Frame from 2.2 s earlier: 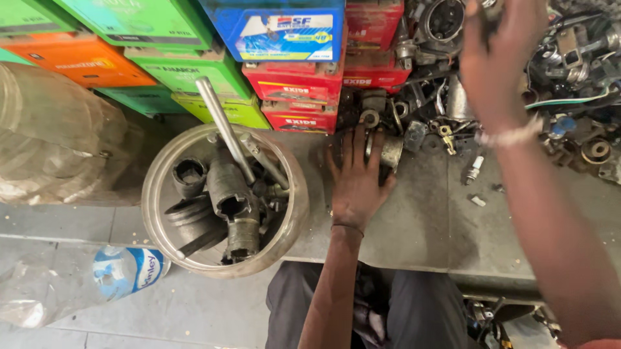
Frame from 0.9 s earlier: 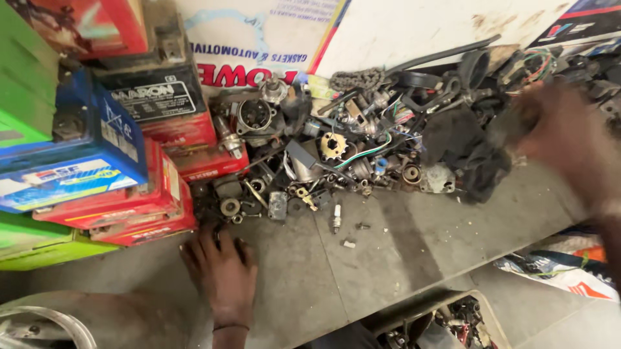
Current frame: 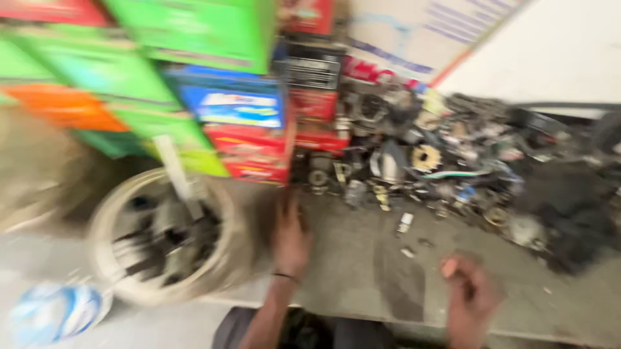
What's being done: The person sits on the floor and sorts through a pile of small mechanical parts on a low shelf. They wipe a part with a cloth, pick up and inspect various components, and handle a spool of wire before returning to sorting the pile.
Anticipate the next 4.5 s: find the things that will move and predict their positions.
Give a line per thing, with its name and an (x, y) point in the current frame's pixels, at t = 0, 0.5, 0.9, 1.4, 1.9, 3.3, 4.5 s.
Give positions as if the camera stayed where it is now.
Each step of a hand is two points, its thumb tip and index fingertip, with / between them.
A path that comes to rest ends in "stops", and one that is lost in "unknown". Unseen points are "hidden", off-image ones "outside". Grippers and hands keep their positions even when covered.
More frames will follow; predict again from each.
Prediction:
headlight bulb with metal base: hidden (333, 292) (351, 307) (399, 253) (393, 55) (394, 91) (394, 91)
white spark plug: (405, 223) (405, 223) (405, 223) (405, 223) (405, 223) (549, 88) (610, 114)
left hand: (305, 217)/(294, 192) (290, 281)/(325, 259) (336, 338)/(347, 308) (306, 278)/(306, 270) (326, 256)/(321, 246) stops
right hand: (457, 266)/(456, 258) (336, 330)/(352, 288) (356, 342)/(362, 305) (396, 269)/(405, 248) (402, 71)/(388, 50) (537, 103)/(539, 88) outside

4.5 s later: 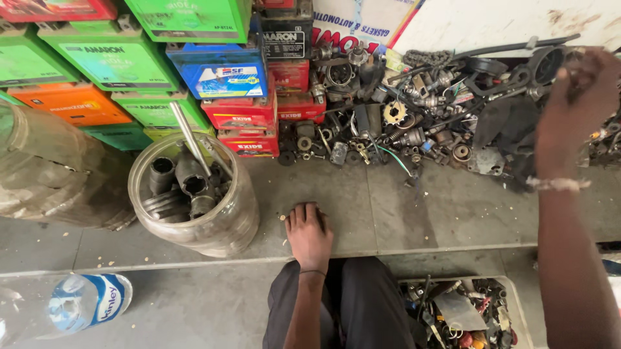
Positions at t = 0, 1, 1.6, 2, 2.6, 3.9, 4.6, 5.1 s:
green and white wire with black connector: (396, 160) (393, 166) (429, 109) (406, 147) (406, 147) hidden hidden hidden
flat dark rectangular part: (373, 118) (373, 118) (373, 118) (373, 118) (383, 73) hidden hidden hidden
right hand: (551, 84)/(565, 67) (410, 197)/(407, 176) (500, 75)/(521, 34) (407, 140)/(415, 133) (393, 61)/(395, 69) unknown

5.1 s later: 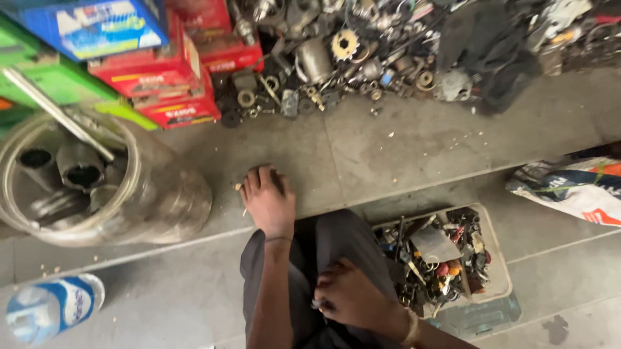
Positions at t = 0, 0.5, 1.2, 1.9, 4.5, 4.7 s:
left hand: (280, 176)/(272, 169) (279, 177)/(272, 170) (283, 162)/(273, 163) stops
right hand: (322, 312)/(323, 303) outside (375, 116)/(389, 113) outside unknown

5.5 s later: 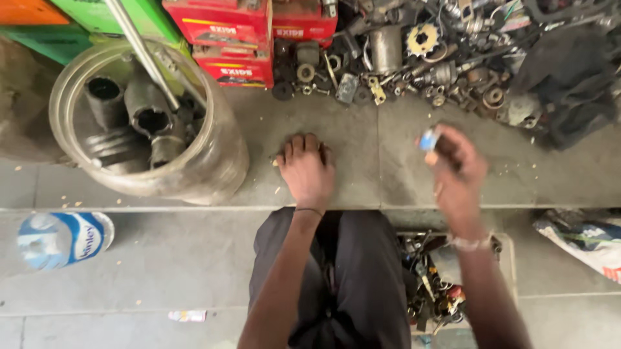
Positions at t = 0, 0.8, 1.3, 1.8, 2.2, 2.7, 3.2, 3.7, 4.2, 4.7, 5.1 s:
small blue spool of solder wire: (429, 142) (395, 328) (360, 302) (355, 307) (365, 328) outside (387, 335) (387, 324) (383, 319) (379, 325) (378, 322)
left hand: (325, 145)/(317, 146) outside/(378, 307) (338, 297)/(378, 315) (354, 326)/(369, 310) (366, 348)/(365, 310) outside/(389, 333) (383, 346)/(406, 331) (382, 336)/(401, 319) (374, 327)/(397, 322) (363, 328)/(394, 321) (369, 333)/(379, 326)
right hand: (427, 154)/(439, 128) (386, 341)/(405, 302) (350, 313)/(377, 282) (364, 328)/(380, 301) (372, 312)/(377, 295) outside/(399, 323) outside/(395, 307) (398, 329)/(394, 297) (396, 319)/(392, 297) (395, 318)/(391, 302) (387, 311)/(389, 303)

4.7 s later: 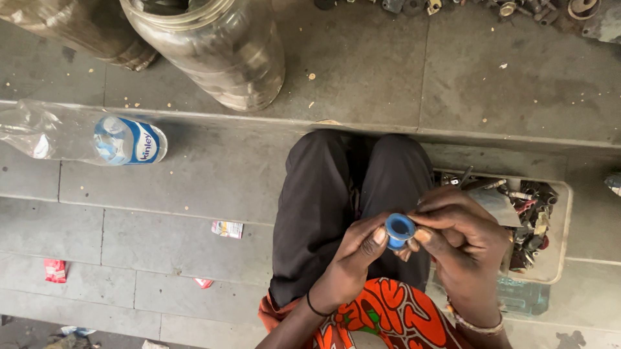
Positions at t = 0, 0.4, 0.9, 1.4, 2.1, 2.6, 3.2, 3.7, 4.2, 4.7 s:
small blue spool of solder wire: (400, 230) (399, 230) (380, 234) (372, 234) (367, 220) (346, 223) (318, 212) (373, 209) (385, 210) (378, 229)
left hand: (383, 228)/(416, 233) (387, 229)/(400, 235) (366, 213)/(379, 243) (365, 208)/(363, 247) (360, 200)/(358, 239) (326, 201)/(319, 220) (307, 196)/(307, 223) (362, 208)/(362, 213) (380, 211)/(379, 205) (372, 223)/(372, 219)
right hand: (418, 227)/(416, 213) (411, 227)/(415, 218) (417, 236)/(412, 235) (422, 230)/(415, 230) (422, 217)/(413, 218) (477, 221)/(474, 217) (523, 195)/(512, 183) (436, 215)/(421, 199) (399, 226)/(398, 218) (425, 213)/(426, 209)

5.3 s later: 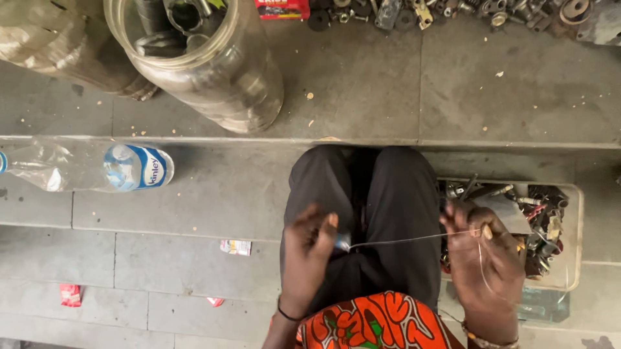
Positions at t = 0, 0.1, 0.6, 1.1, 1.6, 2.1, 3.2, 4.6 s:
small blue spool of solder wire: (341, 242) (317, 227) (230, 225) (274, 226) (356, 261) (361, 246) (331, 227) (357, 242)
left hand: (325, 220)/(328, 229) (298, 211)/(303, 214) (219, 211)/(230, 225) (259, 206)/(272, 219) (351, 237)/(344, 240) (337, 217)/(336, 222) (320, 214)/(326, 223) (359, 225)/(353, 226)
right hand: (480, 232)/(471, 233) (489, 230)/(480, 228) (560, 217)/(558, 229) (527, 218)/(538, 204) (386, 254)/(383, 250) (445, 251)/(448, 271) (507, 215)/(522, 198) (434, 242)/(444, 235)

